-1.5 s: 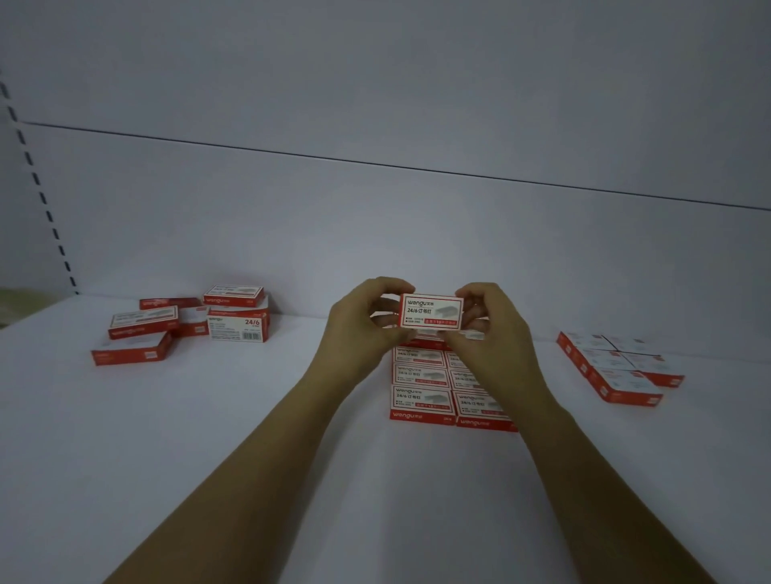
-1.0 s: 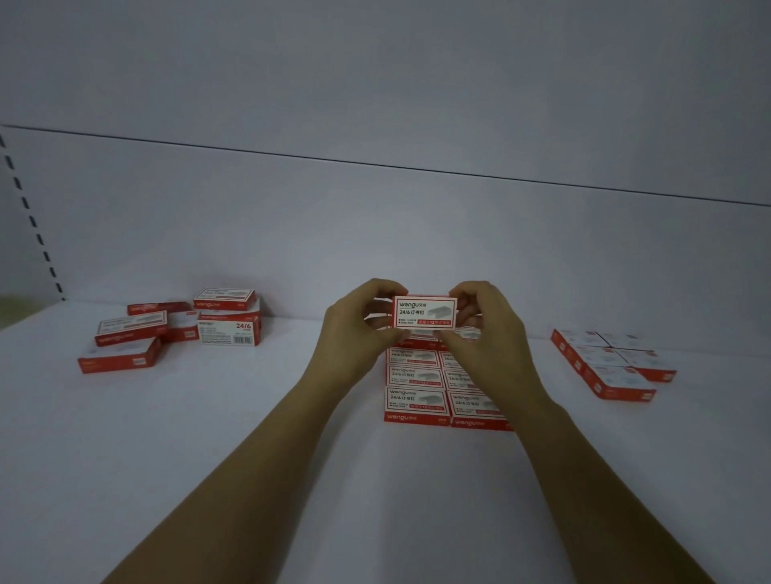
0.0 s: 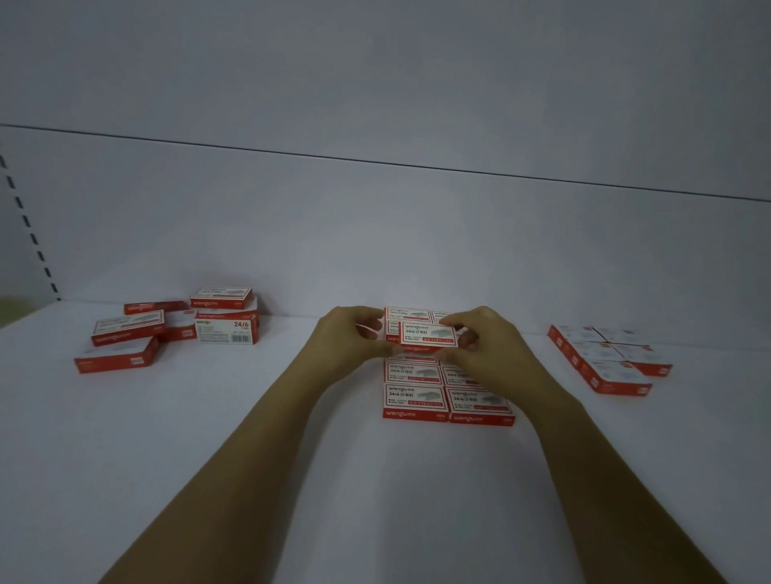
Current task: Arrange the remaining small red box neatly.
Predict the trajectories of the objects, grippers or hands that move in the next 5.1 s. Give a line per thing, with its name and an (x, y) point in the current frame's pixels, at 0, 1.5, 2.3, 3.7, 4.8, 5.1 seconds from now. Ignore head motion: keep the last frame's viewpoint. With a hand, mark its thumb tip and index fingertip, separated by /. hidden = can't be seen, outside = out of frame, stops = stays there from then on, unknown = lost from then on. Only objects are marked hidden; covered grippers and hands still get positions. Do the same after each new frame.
small red and white Wanguire staple box: (428, 335) (407, 345) (412, 350) stops
small red and white Wanguire staple box: (128, 326) (128, 326) (123, 325) (372, 306) (416, 318) (414, 323)
left hand: (403, 343)/(387, 309) (385, 352)/(373, 351) (15, 377)/(5, 367) (351, 319)/(357, 298) (397, 288)/(393, 335) (394, 290)/(390, 339)
right hand: (433, 346)/(436, 314) (419, 346)/(414, 334) (153, 330)/(145, 307) (389, 320)/(383, 284) (440, 297)/(428, 324) (436, 301)/(425, 328)

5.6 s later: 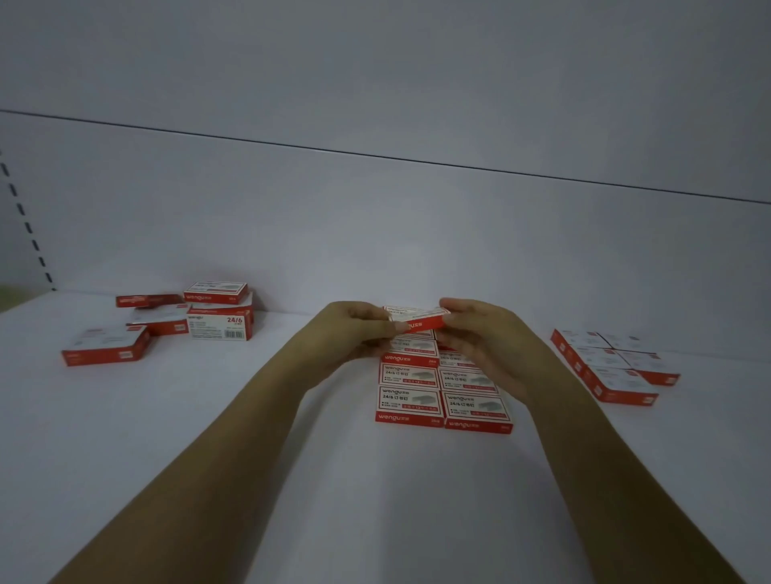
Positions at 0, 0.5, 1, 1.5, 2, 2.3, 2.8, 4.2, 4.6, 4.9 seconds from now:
small red and white Wanguire staple box: (417, 319) (412, 310) (404, 312) (428, 310) (427, 312) (416, 306) (419, 305) (482, 359) (462, 356) (459, 353)
left hand: (404, 325)/(400, 328) (397, 328)/(392, 296) (402, 335)/(407, 310) (415, 322)/(410, 291) (429, 327)/(424, 291) (403, 316)/(394, 285) (403, 317)/(395, 285) (409, 345)/(392, 319) (398, 358)/(392, 353) (396, 353)/(390, 351)
right hand: (441, 317)/(433, 304) (428, 320)/(434, 283) (400, 322)/(407, 281) (436, 333)/(438, 300) (428, 330)/(435, 300) (421, 315)/(433, 285) (422, 316)/(435, 285) (495, 375)/(497, 345) (478, 361)/(477, 352) (473, 358)/(470, 349)

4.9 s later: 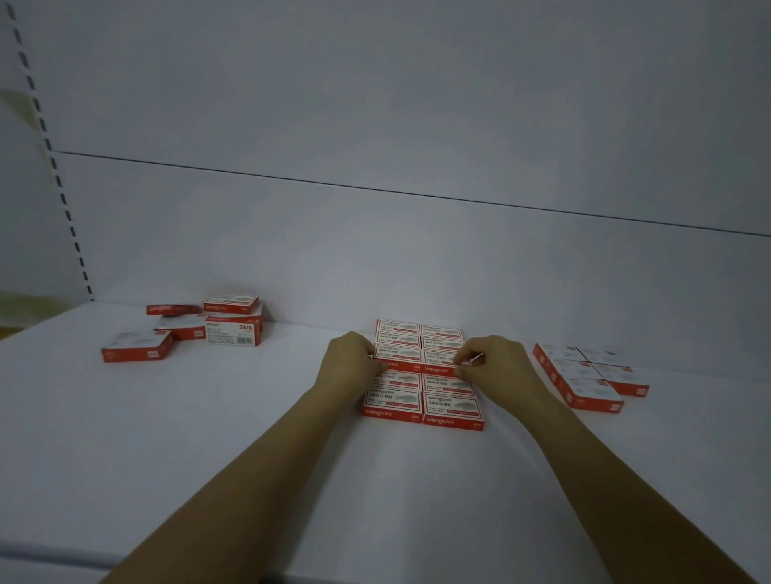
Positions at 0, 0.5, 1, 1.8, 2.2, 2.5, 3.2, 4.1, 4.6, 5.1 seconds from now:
small white box with red sides: (137, 347) (137, 347) (137, 347) (157, 358) (307, 358) (560, 419) outside (696, 361) (660, 345) (687, 363)
left hand: (385, 359)/(381, 358) (280, 348)/(270, 339) (27, 362)/(10, 347) (26, 359)/(23, 334) (201, 354)/(203, 332) (416, 392)/(409, 368) outside (654, 380)/(632, 332) (650, 364)/(638, 320) (687, 333)/(650, 373)
right hand: (454, 365)/(453, 358) (356, 343)/(363, 328) (149, 354)/(157, 326) (155, 373)/(171, 326) (307, 377)/(315, 335) (566, 451)/(568, 388) outside (711, 380)/(694, 340) (672, 365)/(662, 318) (709, 337)/(677, 360)

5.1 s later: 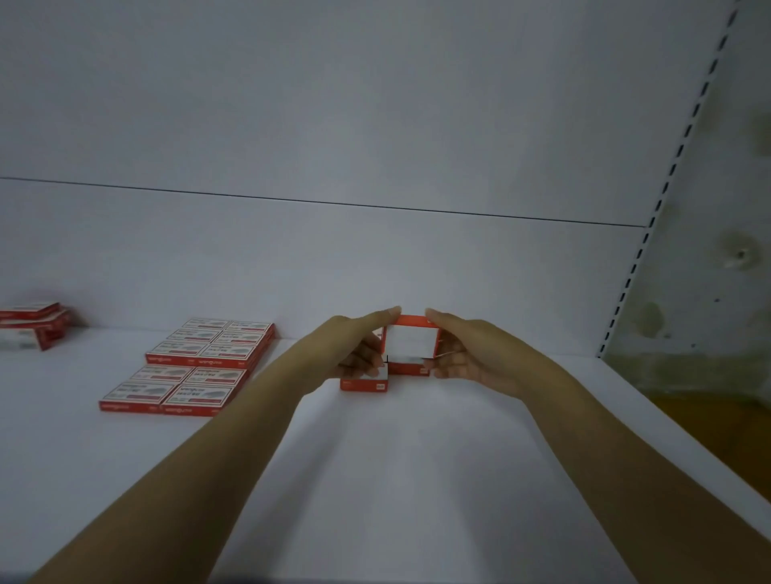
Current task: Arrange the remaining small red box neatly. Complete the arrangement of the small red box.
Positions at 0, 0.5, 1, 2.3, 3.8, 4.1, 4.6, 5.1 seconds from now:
small white box with red sides: (411, 338) (420, 350) (419, 341) (426, 321) (411, 375) hidden hidden hidden
left hand: (398, 309)/(387, 350) (414, 339)/(399, 369) (432, 380)/(436, 342) (412, 340)/(402, 297) (325, 381)/(310, 352) (172, 395)/(151, 367) outside outside
right hand: (421, 312)/(412, 336) (436, 324)/(422, 343) (414, 359)/(403, 310) (445, 340)/(445, 292) (393, 370)/(396, 339) (245, 365)/(248, 339) outside outside

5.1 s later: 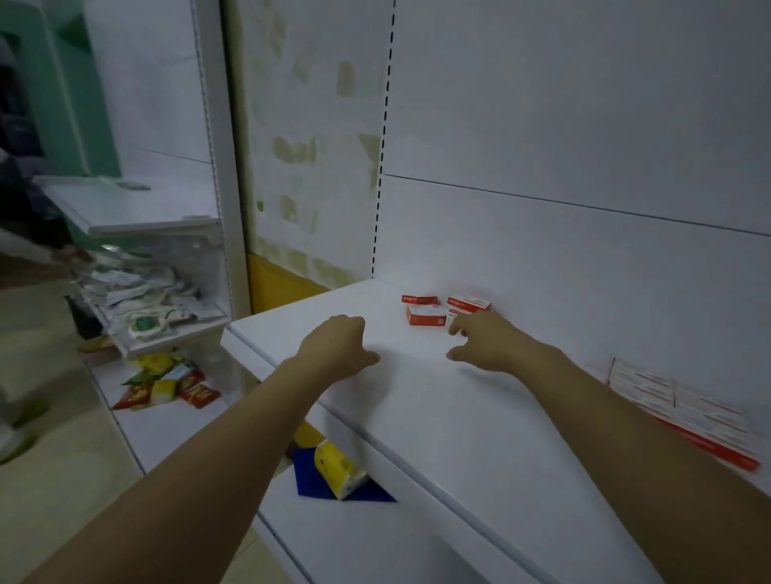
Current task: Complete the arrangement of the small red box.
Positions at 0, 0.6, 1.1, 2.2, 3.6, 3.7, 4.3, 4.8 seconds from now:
small white box with red sides: (426, 314) (427, 312) (424, 309) hidden outside outside outside outside
left hand: (382, 352)/(361, 332) (421, 321)/(415, 308) (419, 318)/(418, 297) unknown
right hand: (444, 351)/(446, 327) (482, 308)/(490, 298) (492, 333)/(508, 319) unknown

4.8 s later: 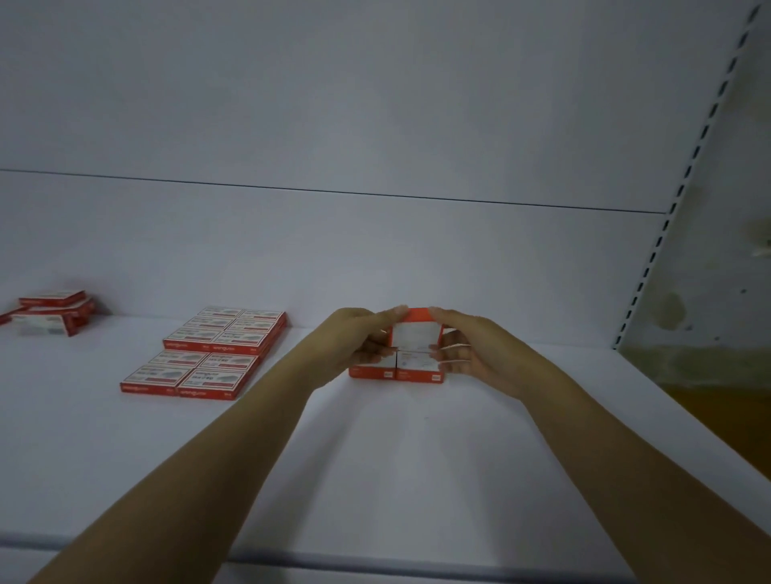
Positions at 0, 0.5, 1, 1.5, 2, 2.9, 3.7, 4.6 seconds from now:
small white box with red sides: (416, 330) (412, 333) (426, 331) (420, 335) (380, 374) (370, 382) hidden hidden
left hand: (407, 311)/(401, 334) (418, 372)/(421, 331) (423, 352)/(414, 308) (402, 347)/(399, 311) (373, 393)/(364, 356) (356, 390)/(344, 356) outside outside
right hand: (425, 311)/(420, 330) (404, 350)/(399, 312) (432, 356)/(440, 322) (434, 357)/(442, 318) (388, 396)/(384, 364) (386, 397)/(385, 374) (40, 384)/(59, 357) (47, 311)/(59, 309)

